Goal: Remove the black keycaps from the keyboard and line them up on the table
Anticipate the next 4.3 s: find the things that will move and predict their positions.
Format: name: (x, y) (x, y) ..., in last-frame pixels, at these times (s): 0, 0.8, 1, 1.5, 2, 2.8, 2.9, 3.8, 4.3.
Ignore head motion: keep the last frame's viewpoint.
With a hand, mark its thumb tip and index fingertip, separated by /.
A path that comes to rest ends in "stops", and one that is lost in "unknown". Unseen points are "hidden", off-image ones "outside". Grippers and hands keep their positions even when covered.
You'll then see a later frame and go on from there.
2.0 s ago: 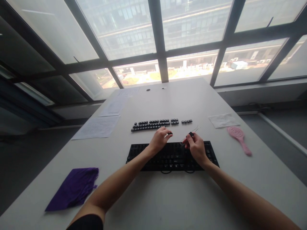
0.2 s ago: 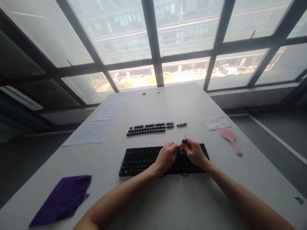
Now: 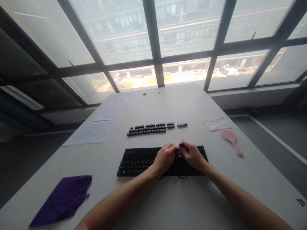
wire keycap puller: (181, 144) (178, 155) (178, 156) (186, 148) (186, 144) (186, 144) (186, 144) (186, 148) (183, 149)
black keycap: hidden hidden hidden (181, 154) (182, 154) (169, 130) stops
left hand: (174, 152)/(179, 152) (175, 160)/(178, 159) (179, 161)/(179, 159) (180, 158)/(180, 154) (179, 157)/(182, 155) (170, 131)/(169, 131) (170, 131)/(169, 131) (176, 155)/(183, 156) (178, 158)/(182, 158)
right hand: (179, 148)/(181, 153) (178, 155)/(178, 159) (179, 156)/(179, 161) (183, 150)/(182, 153) (183, 146)/(184, 150) (182, 146)/(183, 152) (183, 146)/(184, 152) (184, 150)/(186, 154) (183, 151)/(184, 156)

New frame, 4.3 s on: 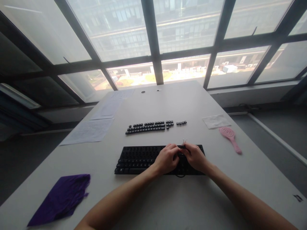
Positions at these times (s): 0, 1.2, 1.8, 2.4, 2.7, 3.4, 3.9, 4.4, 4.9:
wire keycap puller: (182, 147) (188, 143) (188, 141) (187, 141) (190, 141) (186, 144) (184, 154) (192, 146) (194, 142)
black keycap: hidden (183, 150) (173, 135) (170, 128) stops
left hand: (176, 156)/(181, 156) (182, 154)/(183, 152) (174, 138)/(175, 135) (171, 129)/(171, 129) (172, 130)/(173, 130) (180, 154)/(185, 153) (185, 159)/(186, 158) (187, 156)/(188, 152) (186, 154)/(187, 152)
right hand: (182, 149)/(183, 154) (185, 145)/(184, 150) (186, 143)/(186, 147) (185, 143)/(185, 148) (187, 143)/(187, 148) (185, 146)/(187, 152) (186, 156)/(185, 162) (190, 147)/(189, 150) (191, 143)/(192, 148)

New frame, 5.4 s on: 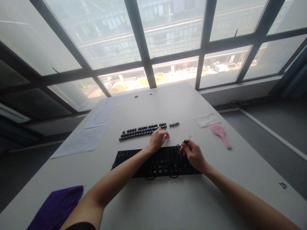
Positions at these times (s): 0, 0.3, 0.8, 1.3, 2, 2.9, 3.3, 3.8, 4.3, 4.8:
wire keycap puller: (186, 142) (185, 142) (192, 140) (185, 146) (190, 146) (191, 143) (192, 143) (196, 142) (192, 145) (186, 155)
black keycap: (168, 137) (167, 130) stops
black keycap: hidden hidden hidden hidden (185, 152) (178, 144) (172, 130) stops
left hand: (169, 137)/(169, 137) (169, 131)/(168, 131) (170, 130)/(169, 131) (180, 155)/(183, 156) (185, 157)/(186, 155) (180, 145)/(180, 143) (173, 132)/(174, 133) (171, 129)/(172, 128) (182, 153)/(187, 152) (187, 159)/(188, 159)
right hand: (182, 144)/(183, 149) (182, 144)/(183, 149) (189, 141)/(189, 146) (183, 148)/(185, 153) (187, 148)/(187, 152) (189, 144)/(189, 148) (189, 144)/(188, 149) (192, 143)/(192, 148) (190, 147)/(191, 151) (188, 155)/(186, 160)

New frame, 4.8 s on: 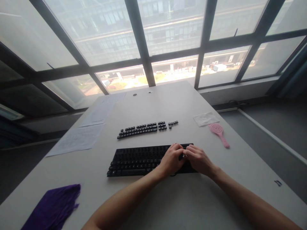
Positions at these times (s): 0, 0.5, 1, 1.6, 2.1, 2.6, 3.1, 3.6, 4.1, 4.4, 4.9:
wire keycap puller: (185, 153) (192, 145) (193, 142) (194, 141) (194, 142) (194, 141) (198, 140) (195, 143) (192, 146) (190, 153) (199, 143)
black keycap: hidden (186, 150) (188, 151) (174, 127) stops
left hand: (186, 158)/(186, 157) (185, 154)/(186, 150) (186, 156)/(189, 154) (175, 129)/(175, 129) (173, 128)/(173, 124) (172, 128)/(171, 123) (174, 126)/(173, 121) (189, 156)/(192, 152) (189, 156)/(191, 153) (190, 155)/(190, 155) (192, 152)/(192, 148)
right hand: (187, 154)/(185, 159) (189, 146)/(188, 149) (190, 144)/(191, 148) (191, 143)/(191, 147) (191, 143)/(191, 148) (191, 144)/(191, 149) (195, 142)/(194, 146) (193, 145)/(194, 149) (191, 148)/(191, 152) (193, 154)/(190, 158) (196, 144)/(195, 147)

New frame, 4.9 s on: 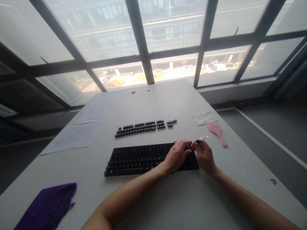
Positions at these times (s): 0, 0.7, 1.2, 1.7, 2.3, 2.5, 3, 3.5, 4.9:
wire keycap puller: (198, 142) (200, 139) (201, 140) (201, 140) (200, 140) (201, 140) (201, 140) (201, 141) (128, 151)
black keycap: (191, 147) (179, 130) (175, 124) stops
left hand: (191, 151)/(191, 147) (181, 131)/(180, 130) (176, 126)/(176, 126) (175, 125)/(175, 125) (172, 126)/(171, 122) (172, 126)/(171, 123) (176, 126)/(173, 122) (162, 126)/(160, 124) (118, 173)/(120, 168)
right hand: (195, 144)/(193, 146) (197, 141)/(196, 145) (198, 140)/(197, 145) (198, 141)/(197, 146) (197, 141)/(196, 146) (198, 141)/(197, 146) (198, 141)/(197, 146) (198, 141)/(197, 146) (124, 154)/(128, 160)

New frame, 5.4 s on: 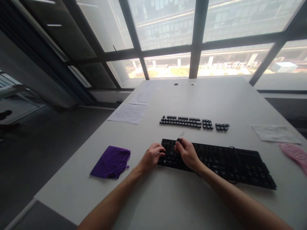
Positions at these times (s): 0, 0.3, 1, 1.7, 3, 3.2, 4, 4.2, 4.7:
wire keycap puller: (179, 141) (179, 141) (179, 140) (179, 140) (168, 145) (169, 146) (169, 146) (169, 146) (166, 151)
black keycap: hidden (174, 153) (161, 127) stops
left hand: (164, 153)/(166, 152) (164, 153)/(166, 153) (161, 126)/(160, 126) (161, 125)/(160, 125) (168, 150)/(167, 144) (164, 145)/(163, 135) (160, 126)/(159, 126) (159, 126)/(159, 126) (161, 148)/(167, 148)
right hand: (176, 142)/(176, 148) (176, 142)/(176, 148) (176, 142)/(177, 149) (177, 142)/(177, 148) (168, 149)/(169, 153) (169, 148)/(170, 153) (169, 150)/(171, 154) (169, 150)/(171, 154) (168, 153)/(167, 156)

